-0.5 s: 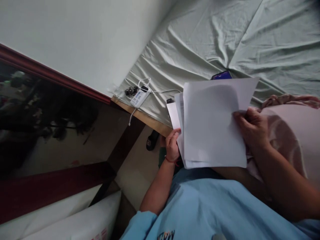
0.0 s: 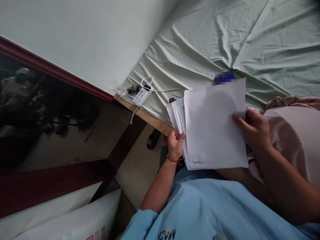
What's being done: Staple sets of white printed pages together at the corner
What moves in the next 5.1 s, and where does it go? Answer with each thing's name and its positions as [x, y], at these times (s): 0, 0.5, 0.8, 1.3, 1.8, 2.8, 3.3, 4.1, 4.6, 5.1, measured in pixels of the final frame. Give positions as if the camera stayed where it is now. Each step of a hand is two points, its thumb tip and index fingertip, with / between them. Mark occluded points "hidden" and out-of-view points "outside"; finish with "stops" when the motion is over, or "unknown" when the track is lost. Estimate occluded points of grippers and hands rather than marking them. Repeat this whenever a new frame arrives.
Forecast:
stack of white printed pages: [181, 125] [182, 125] [183, 128] [204, 131] [203, 132] [178, 123] [178, 124] [204, 135] [206, 133] [203, 136]
white sheets with blank top page: [215, 125] [218, 123] [223, 118] [239, 114] [260, 108] [217, 124] [214, 127] [258, 107] hidden hidden
left hand: [184, 132]/[180, 135] [182, 131]/[181, 134] [181, 131]/[176, 127] [180, 131]/[178, 124] [181, 131]/[184, 129] [183, 132]/[180, 133] [181, 133]/[176, 122] [182, 133]/[184, 130] [184, 134]/[187, 132] [183, 135]/[188, 133]
right hand: [232, 117]/[235, 119] [235, 116]/[237, 117] [240, 113]/[242, 110] unknown

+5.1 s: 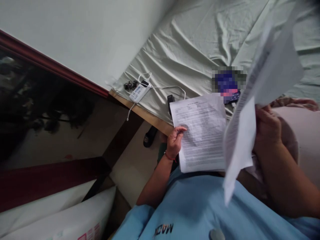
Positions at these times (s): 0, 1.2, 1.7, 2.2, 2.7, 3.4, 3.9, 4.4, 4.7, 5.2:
stack of white printed pages: [201, 134] [177, 118] [176, 118] [175, 116] [192, 124] [204, 133] [205, 135] [204, 135] [191, 138] [184, 138]
white sheets with blank top page: hidden [213, 124] [211, 126] [210, 127] [241, 113] [260, 110] [263, 107] [253, 116] [230, 124] [215, 127]
left hand: [182, 132]/[186, 130] [181, 130]/[181, 130] [178, 131]/[170, 120] [178, 129]/[180, 124] [178, 130]/[182, 127] [185, 131]/[189, 127] [185, 134]/[191, 131] [186, 135]/[195, 129] [185, 132]/[190, 122] [183, 131]/[182, 123]

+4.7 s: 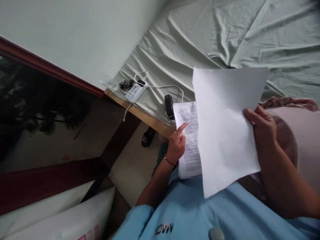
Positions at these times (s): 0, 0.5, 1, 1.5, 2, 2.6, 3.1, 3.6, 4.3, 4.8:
stack of white printed pages: [189, 140] [181, 140] [180, 137] [176, 137] [202, 137] [205, 144] [205, 153] [207, 156] [205, 153] [205, 156]
white sheets with blank top page: [229, 125] [213, 129] [216, 126] [208, 132] hidden hidden hidden hidden hidden hidden
left hand: [183, 134]/[188, 123] [181, 133]/[180, 124] [177, 133]/[176, 126] [176, 129]/[178, 127] [177, 130]/[180, 126] [182, 134]/[186, 131] [183, 136]/[187, 136] [193, 135]/[192, 139] [189, 135]/[186, 143] [188, 133]/[189, 139]
right hand: [243, 112]/[242, 105] [228, 117]/[229, 116] [233, 116]/[236, 116] [225, 121]/[230, 120] [216, 124]/[218, 122] [209, 113]/[196, 95] [197, 112]/[192, 112] [183, 131]/[172, 126] [186, 114]/[184, 114] [177, 122]/[177, 108]

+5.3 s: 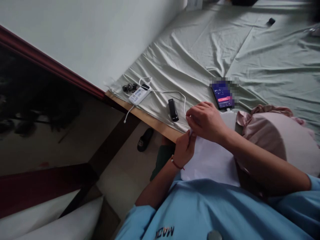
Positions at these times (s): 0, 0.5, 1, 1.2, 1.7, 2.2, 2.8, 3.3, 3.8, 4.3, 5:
stack of white printed pages: [210, 151] [208, 149] [202, 149] [202, 149] [203, 149] [204, 148] [206, 147] [203, 149] [201, 144] stops
left hand: [195, 133]/[195, 138] [188, 139]/[192, 143] [179, 130]/[180, 127] [176, 128]/[180, 125] [179, 133]/[183, 130] [185, 142]/[189, 143] [190, 147]/[191, 153] [182, 145]/[190, 151] [178, 139]/[182, 144] [180, 139]/[183, 144] [182, 144]/[186, 141]
right hand: [187, 117]/[188, 120] [190, 115]/[192, 121] [175, 118]/[180, 124] [175, 119]/[180, 124] [177, 119]/[181, 124] [179, 115]/[182, 121] [177, 116]/[176, 119] [182, 117]/[184, 121] [181, 113]/[182, 116] [182, 117]/[169, 117] [210, 112]/[208, 102]

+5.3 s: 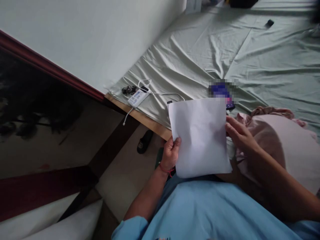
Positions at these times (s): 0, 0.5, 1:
stack of white printed pages: [200, 137] [205, 133] [205, 129]
left hand: [180, 138]/[184, 134] [181, 132]/[182, 138] [183, 131]/[181, 140]
right hand: [223, 124]/[216, 119] [225, 123]/[225, 127] [223, 125]/[226, 128]

